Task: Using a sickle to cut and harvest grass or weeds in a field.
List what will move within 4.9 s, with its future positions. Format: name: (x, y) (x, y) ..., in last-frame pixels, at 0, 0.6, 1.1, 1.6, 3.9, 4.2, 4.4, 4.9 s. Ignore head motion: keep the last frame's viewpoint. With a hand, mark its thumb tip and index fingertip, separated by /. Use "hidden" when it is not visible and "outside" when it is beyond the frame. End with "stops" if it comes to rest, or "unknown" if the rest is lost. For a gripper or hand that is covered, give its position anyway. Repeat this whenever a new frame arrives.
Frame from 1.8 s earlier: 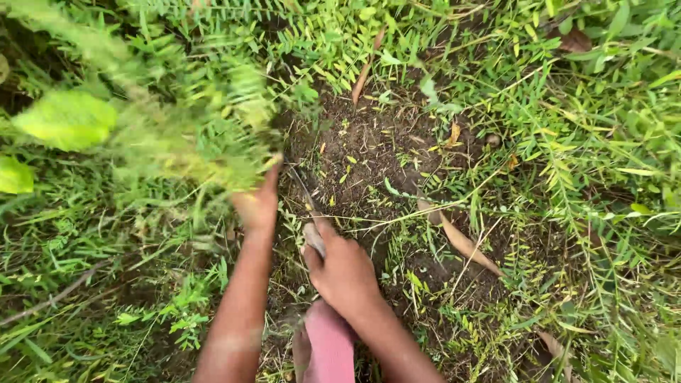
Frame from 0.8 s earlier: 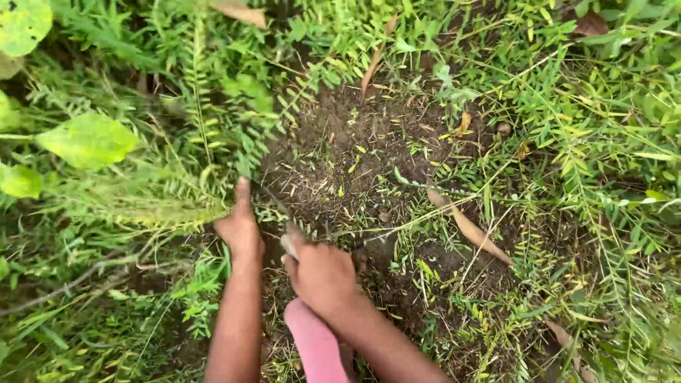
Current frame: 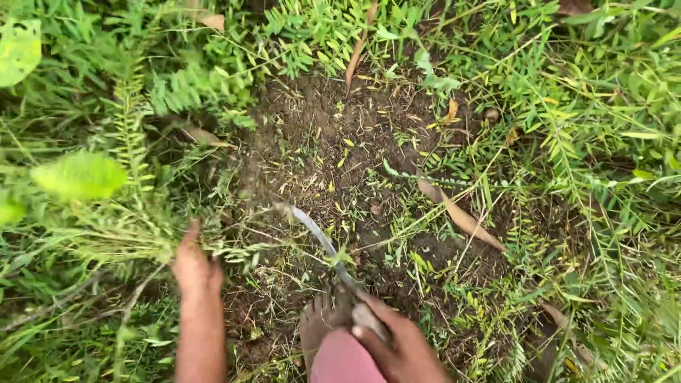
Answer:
sickle with wooden handle: (338, 266) (364, 283) (656, 245) (674, 235) (606, 244) (620, 246) (609, 249) (586, 195)
bunch of green weeds: (122, 218) (173, 211) (556, 64) (516, 112) hidden outside outside (661, 27)
left hand: (202, 219)/(195, 229) (248, 219)/(210, 205) (503, 155)/(505, 113) (456, 193)/(437, 192) unknown
right hand: (343, 333)/(344, 296) (404, 354)/(399, 311) (625, 299)/(637, 264) (649, 301)/(650, 264) (562, 304)/(567, 280) (578, 299)/(578, 276) (585, 293)/(585, 273) (575, 202)/(582, 180)

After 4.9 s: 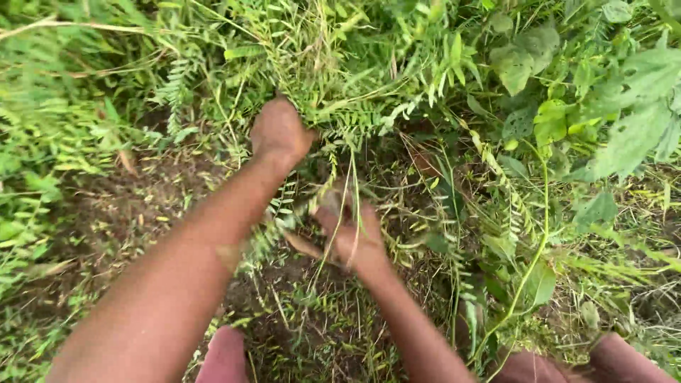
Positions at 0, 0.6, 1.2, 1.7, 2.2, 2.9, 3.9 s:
sickle with wooden handle: (332, 202) (317, 259) (362, 283) (436, 217) (394, 202) (367, 280) (374, 227)
bunch of green weeds: (319, 64) (335, 82) (272, 23) (325, 64) (368, 82) (376, 73) (374, 65)
left hand: (310, 138)/(288, 122) (290, 141)/(290, 139) (224, 67)/(214, 57) (314, 167)/(314, 155) (376, 153)/(363, 150) (351, 156)/(339, 144) (357, 138)/(345, 136)
right hand: (320, 213)/(330, 190) (319, 304)/(331, 268) (361, 356)/(370, 318) (426, 257)/(432, 236) (388, 230)/(399, 214) (361, 356)/(374, 321) (369, 253)/(365, 243)

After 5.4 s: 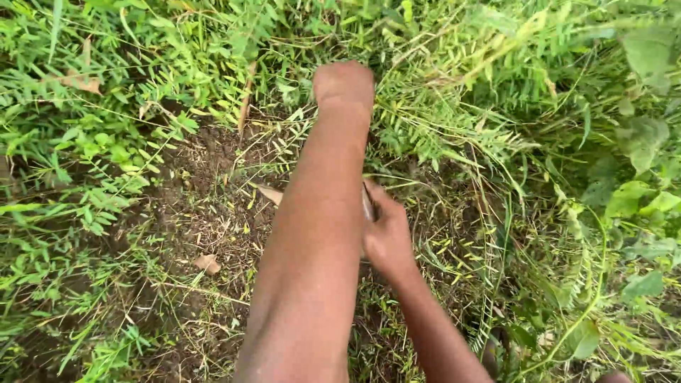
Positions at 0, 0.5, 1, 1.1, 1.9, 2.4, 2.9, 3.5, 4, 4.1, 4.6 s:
sickle with wooden handle: (367, 200) (306, 360) (360, 172) (352, 166) (400, 217) (368, 185) (341, 230) (404, 266) (391, 273) (388, 272) (383, 269)
bunch of green weeds: (447, 85) (413, 52) (415, 64) (415, 65) (424, 39) (447, 59) (426, 75) (461, 106) (454, 147) (455, 146) (383, 24)
left hand: (349, 102)/(347, 94) (328, 84)/(325, 78) (328, 92)/(322, 72) (329, 93)/(323, 71) (340, 74)/(338, 60) (353, 102)/(348, 93) (337, 88)/(336, 92) (395, 167)/(386, 160) (394, 191)/(384, 172) (389, 185)/(383, 170) (336, 37)/(325, 30)
right hand: (343, 211)/(350, 180) (343, 311)/(359, 276) (361, 224)/(370, 194) (348, 211)/(357, 182) (399, 264)/(401, 243) (355, 231)/(368, 199) (330, 285)/(344, 248) (373, 332)/(388, 308) (362, 336)/(377, 309) (361, 337)/(376, 311) (356, 338)/(372, 311)

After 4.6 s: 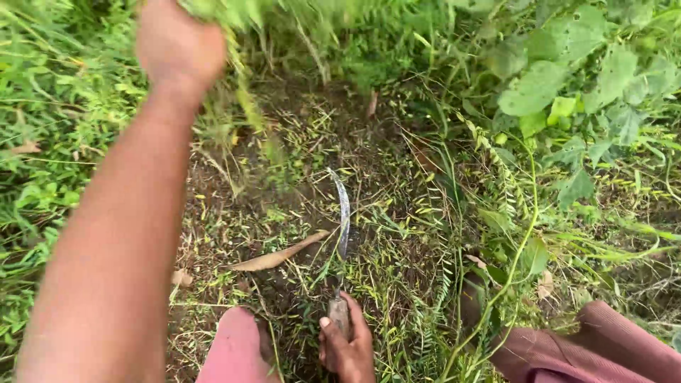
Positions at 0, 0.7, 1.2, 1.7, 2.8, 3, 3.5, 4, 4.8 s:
sickle with wooden handle: (343, 250) (258, 132) (260, 179) (291, 227) (305, 233) (291, 188) (210, 132) (206, 155) (258, 159)
bunch of green weeds: (255, 13) (272, 16) (325, 39) (243, 16) (140, 34) (126, 30) outside (232, 7) (126, 21)
left hand: (212, 39)/(201, 35) (210, 76)/(185, 38) (234, 76)/(235, 74) (209, 83)/(201, 84) (158, 97)/(152, 100) (154, 87)/(135, 96) (185, 78)/(152, 62) (159, 67)/(166, 71) (151, 85)/(130, 95)
right hand: (323, 322)/(342, 292) (267, 174)/(281, 154) (260, 210)/(260, 189) (304, 296)/(309, 269) (310, 294)/(322, 264) (295, 239)/(308, 210) (211, 154)/(220, 125) (212, 178)/(217, 143) (275, 209)/(282, 177)

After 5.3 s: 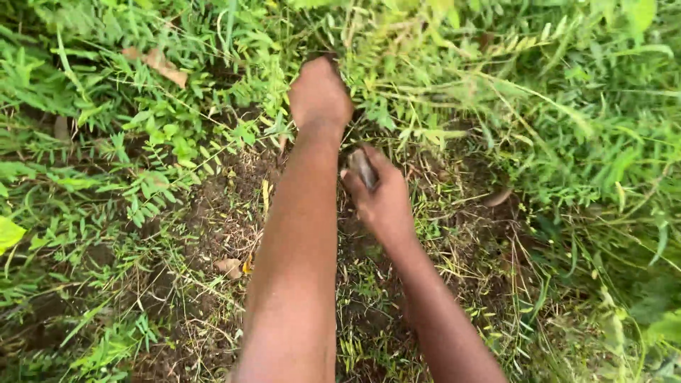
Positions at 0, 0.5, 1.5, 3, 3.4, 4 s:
sickle with wooden handle: (360, 165) (376, 168) (415, 176) (335, 234) (335, 234) (308, 188)
bunch of green weeds: (415, 64) (432, 59) (480, 44) (464, 51) (461, 42) (398, 65)
right hand: (346, 175)/(360, 148) (336, 310)/(348, 279) (417, 173)/(422, 159) unknown

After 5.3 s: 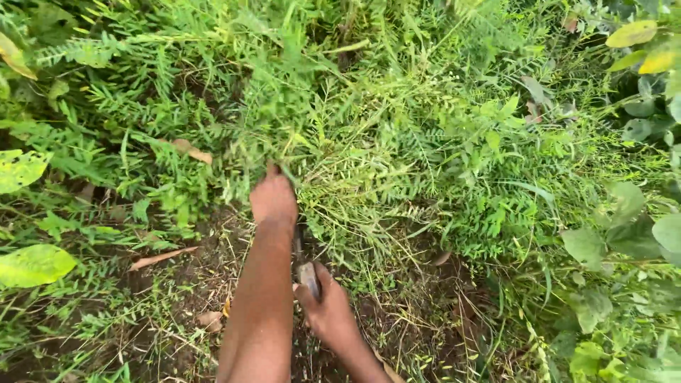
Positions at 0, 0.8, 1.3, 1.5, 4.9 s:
sickle with wooden handle: (301, 257) (347, 304) (298, 348) (316, 323) (502, 256)
bunch of green weeds: (346, 170) (362, 195) (362, 186) (375, 192) hidden
left hand: (272, 188)/(276, 175) (292, 208)/(292, 201) (294, 212)/(289, 197) (296, 221)/(294, 211) outside/(190, 377)
right hand: (300, 288)/(314, 265) (349, 342)/(355, 315) outside/(316, 351) outside/(332, 344) (524, 317)/(527, 273)

